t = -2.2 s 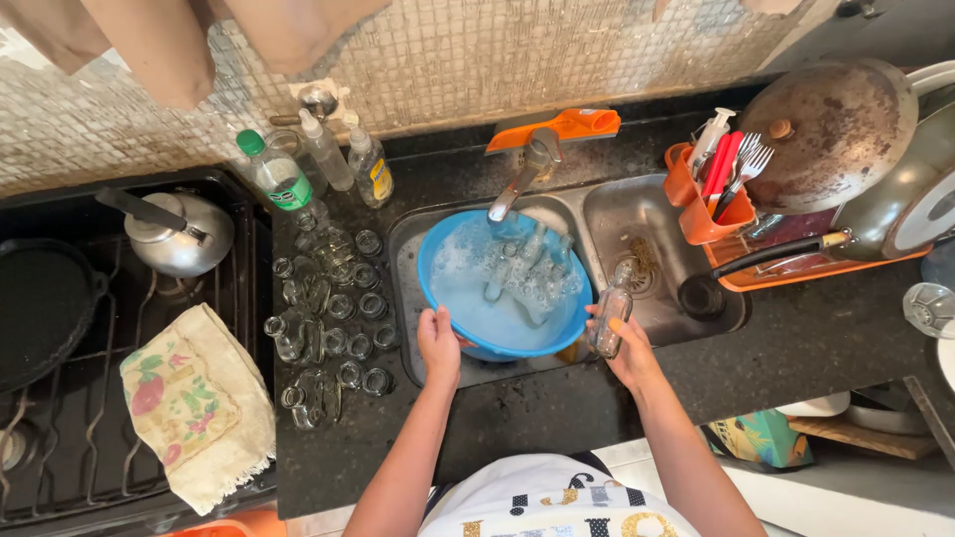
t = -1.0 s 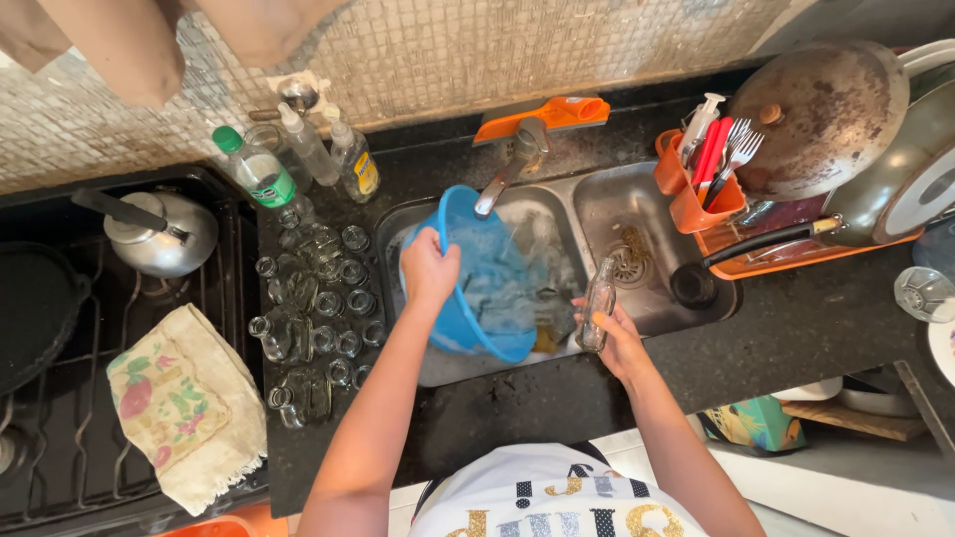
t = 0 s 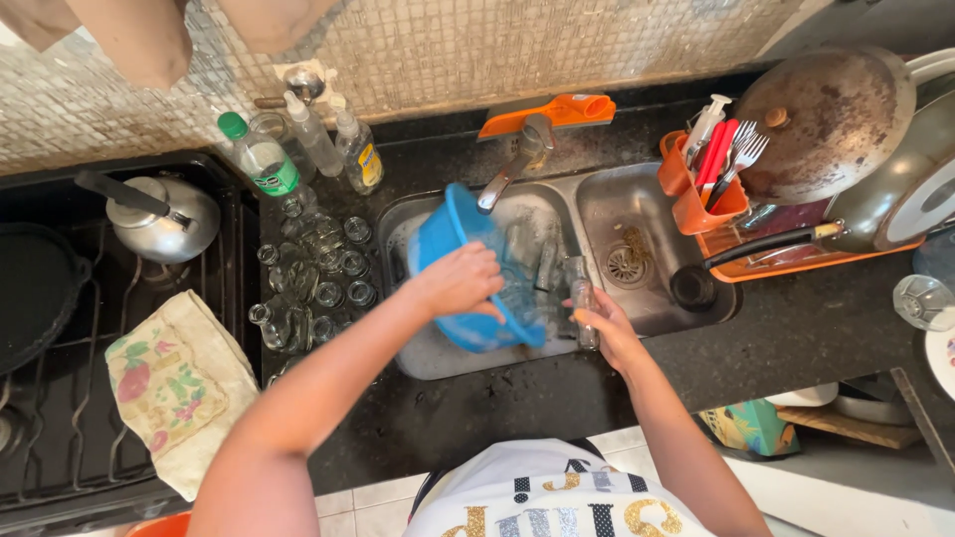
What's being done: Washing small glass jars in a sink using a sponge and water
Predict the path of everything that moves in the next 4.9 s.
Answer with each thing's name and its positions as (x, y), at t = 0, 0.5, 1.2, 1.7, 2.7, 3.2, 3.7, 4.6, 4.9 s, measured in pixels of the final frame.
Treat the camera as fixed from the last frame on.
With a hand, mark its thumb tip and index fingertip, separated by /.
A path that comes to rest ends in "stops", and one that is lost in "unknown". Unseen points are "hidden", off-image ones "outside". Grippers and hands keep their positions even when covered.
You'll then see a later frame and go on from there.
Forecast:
blue plastic basin: (470, 272) (500, 281) (566, 238) (616, 250) (645, 233) stops
small flat glass bottle: (582, 304) (623, 300) (702, 305) (752, 321) (475, 306) (468, 279) (483, 250) (473, 249) (506, 242)
left hand: (499, 321)/(486, 288) (541, 234)/(499, 226) (510, 145)/(493, 190) (542, 249)/(538, 259) (506, 312)/(465, 295) (493, 262)/(473, 259) (491, 225)/(487, 234) (465, 236)/(487, 256) (482, 224)/(480, 225)
right hand: (575, 311)/(579, 284) (617, 306)/(620, 282) (707, 309)/(701, 287) (747, 327)/(754, 308) (562, 186)/(539, 219) (558, 124)/(548, 144) (558, 126)/(547, 145) (447, 227)/(457, 228) (521, 217)/(513, 221)

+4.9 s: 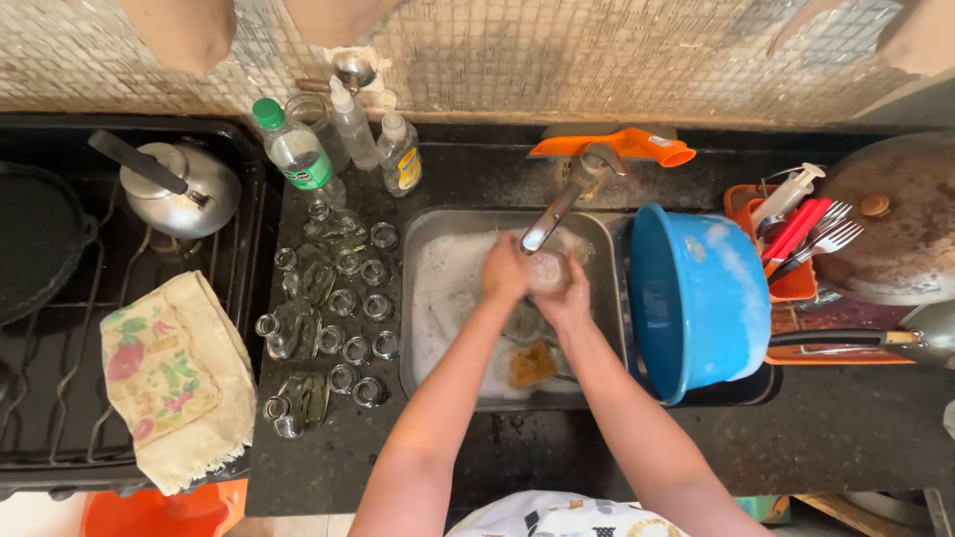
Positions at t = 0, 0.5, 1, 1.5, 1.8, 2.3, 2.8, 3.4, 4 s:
small flat glass bottle: (543, 272) (504, 289) (504, 290) (503, 289) (509, 298) (510, 314) (508, 315) (531, 315) (536, 316)
left hand: (522, 247)/(519, 247) (513, 318)/(482, 280) (510, 339)/(482, 304) (509, 318)/(463, 276) (508, 345)/(467, 302) (511, 359)/(476, 313) (510, 362)/(476, 315) (547, 332)/(539, 295) (548, 337)/(534, 306)
right hand: (565, 249)/(555, 250) (498, 264)/(501, 261) (499, 261)/(502, 253) (503, 255)/(503, 258) (506, 275)/(508, 272) (516, 290)/(519, 287) (512, 296)/(516, 291) (530, 286)/(515, 297) (536, 277)/(505, 310)

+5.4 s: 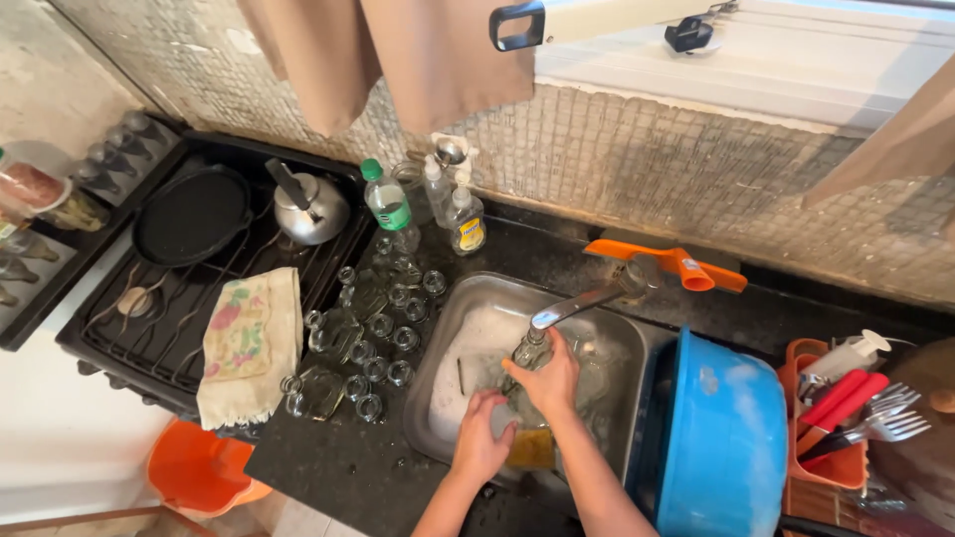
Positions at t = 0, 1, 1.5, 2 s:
small flat glass bottle: (525, 358) (515, 373) (512, 386) (492, 387)
left hand: (514, 422)/(507, 403) (469, 420)/(464, 379) (488, 438)/(469, 397) (505, 401)/(486, 368)
right hand: (508, 361)/(552, 329) (492, 385)/(531, 351) (490, 407)/(525, 375) (520, 373)/(489, 408)

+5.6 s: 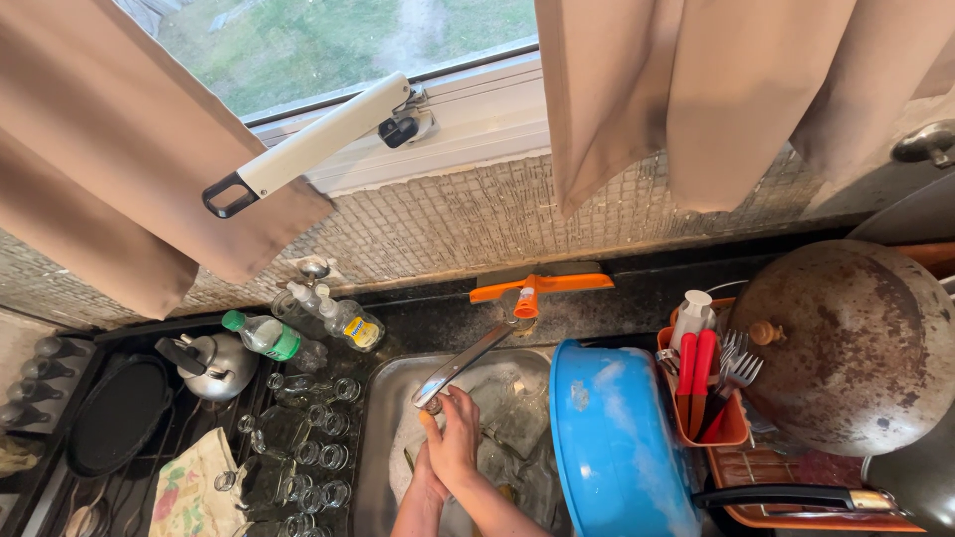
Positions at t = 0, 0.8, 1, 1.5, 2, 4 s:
small flat glass bottle: (442, 421) (424, 453) (422, 453) (414, 454) (435, 454) (446, 458)
left hand: (430, 499)/(433, 498) (451, 453)/(414, 425) (449, 453)/(412, 425) (435, 448)/(397, 430) (444, 478)/(435, 470) (461, 467)/(438, 437)
right hand: (426, 412)/(436, 395) (461, 497)/(440, 507) (457, 501)/(432, 512) (447, 432)/(412, 444) (424, 409)/(439, 410) unknown

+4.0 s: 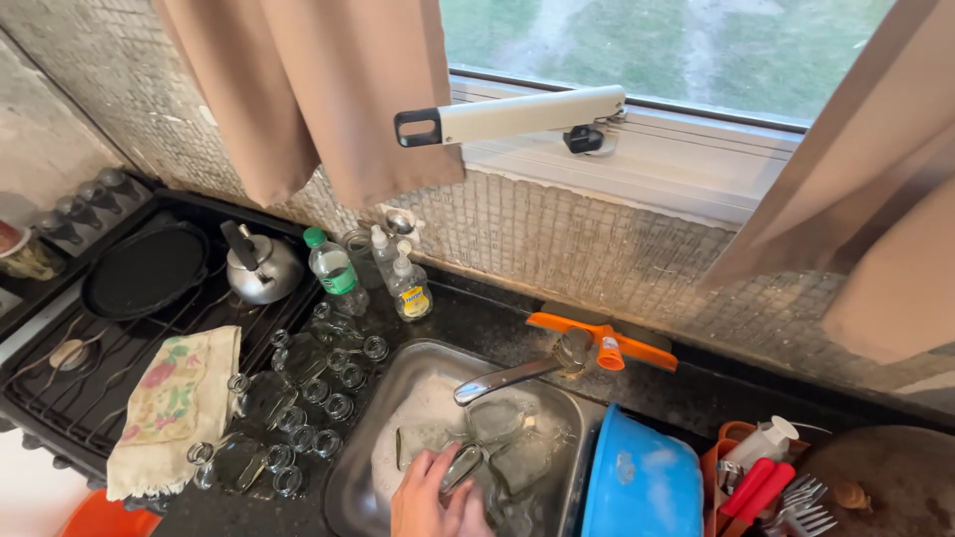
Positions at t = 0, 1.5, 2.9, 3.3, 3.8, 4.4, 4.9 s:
small flat glass bottle: (460, 468) (231, 535) (242, 528) stops
small flat glass bottle: (419, 445) (430, 449) (482, 454) (480, 443) (476, 430) (467, 435) (448, 452)
left hand: (469, 483)/(458, 443) outside (497, 423)/(510, 401) (461, 403)/(483, 417) (461, 397)/(483, 417) (490, 463)/(480, 430) (441, 494)/(429, 477)

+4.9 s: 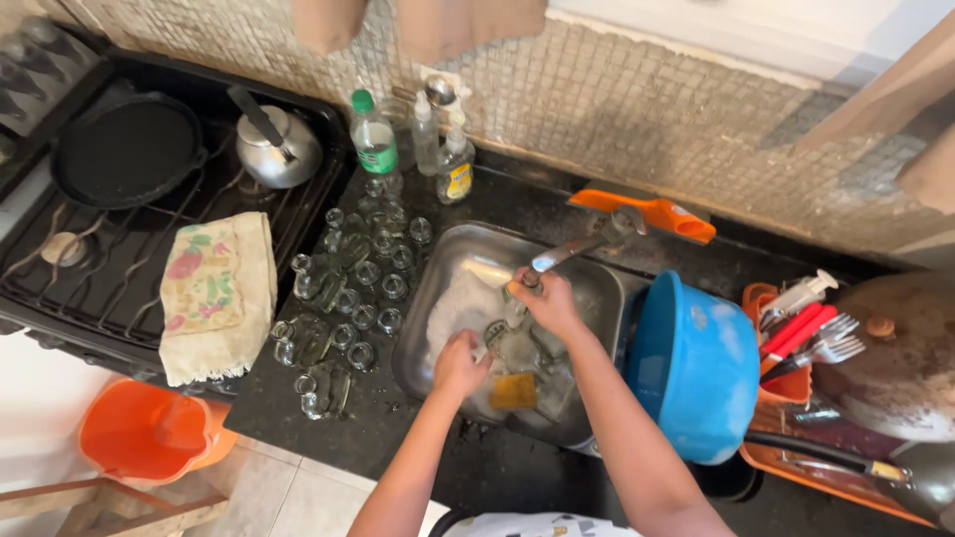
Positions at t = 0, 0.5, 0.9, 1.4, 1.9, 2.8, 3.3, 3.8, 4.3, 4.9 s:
small flat glass bottle: (507, 316) (506, 328) (512, 333) (515, 341) (506, 342) (491, 304) (493, 300) (491, 318) (514, 307) (514, 305)
left hand: (493, 356)/(478, 343) (480, 361)/(472, 349) (481, 366)/(474, 353) (487, 373)/(480, 358) (487, 381)/(476, 353) (501, 318)/(482, 288) (504, 319)/(484, 285) (494, 345)/(477, 326) (519, 322)/(508, 305) (525, 321)/(513, 304)
right hand: (509, 287)/(516, 281) (509, 298)/(514, 293) (520, 308)/(527, 305) (524, 309)/(530, 310) (518, 311)/(524, 316) (508, 312)/(497, 319) (504, 312)/(502, 317) (513, 288)/(512, 291) (516, 288)/(526, 270) (515, 289)/(527, 269)

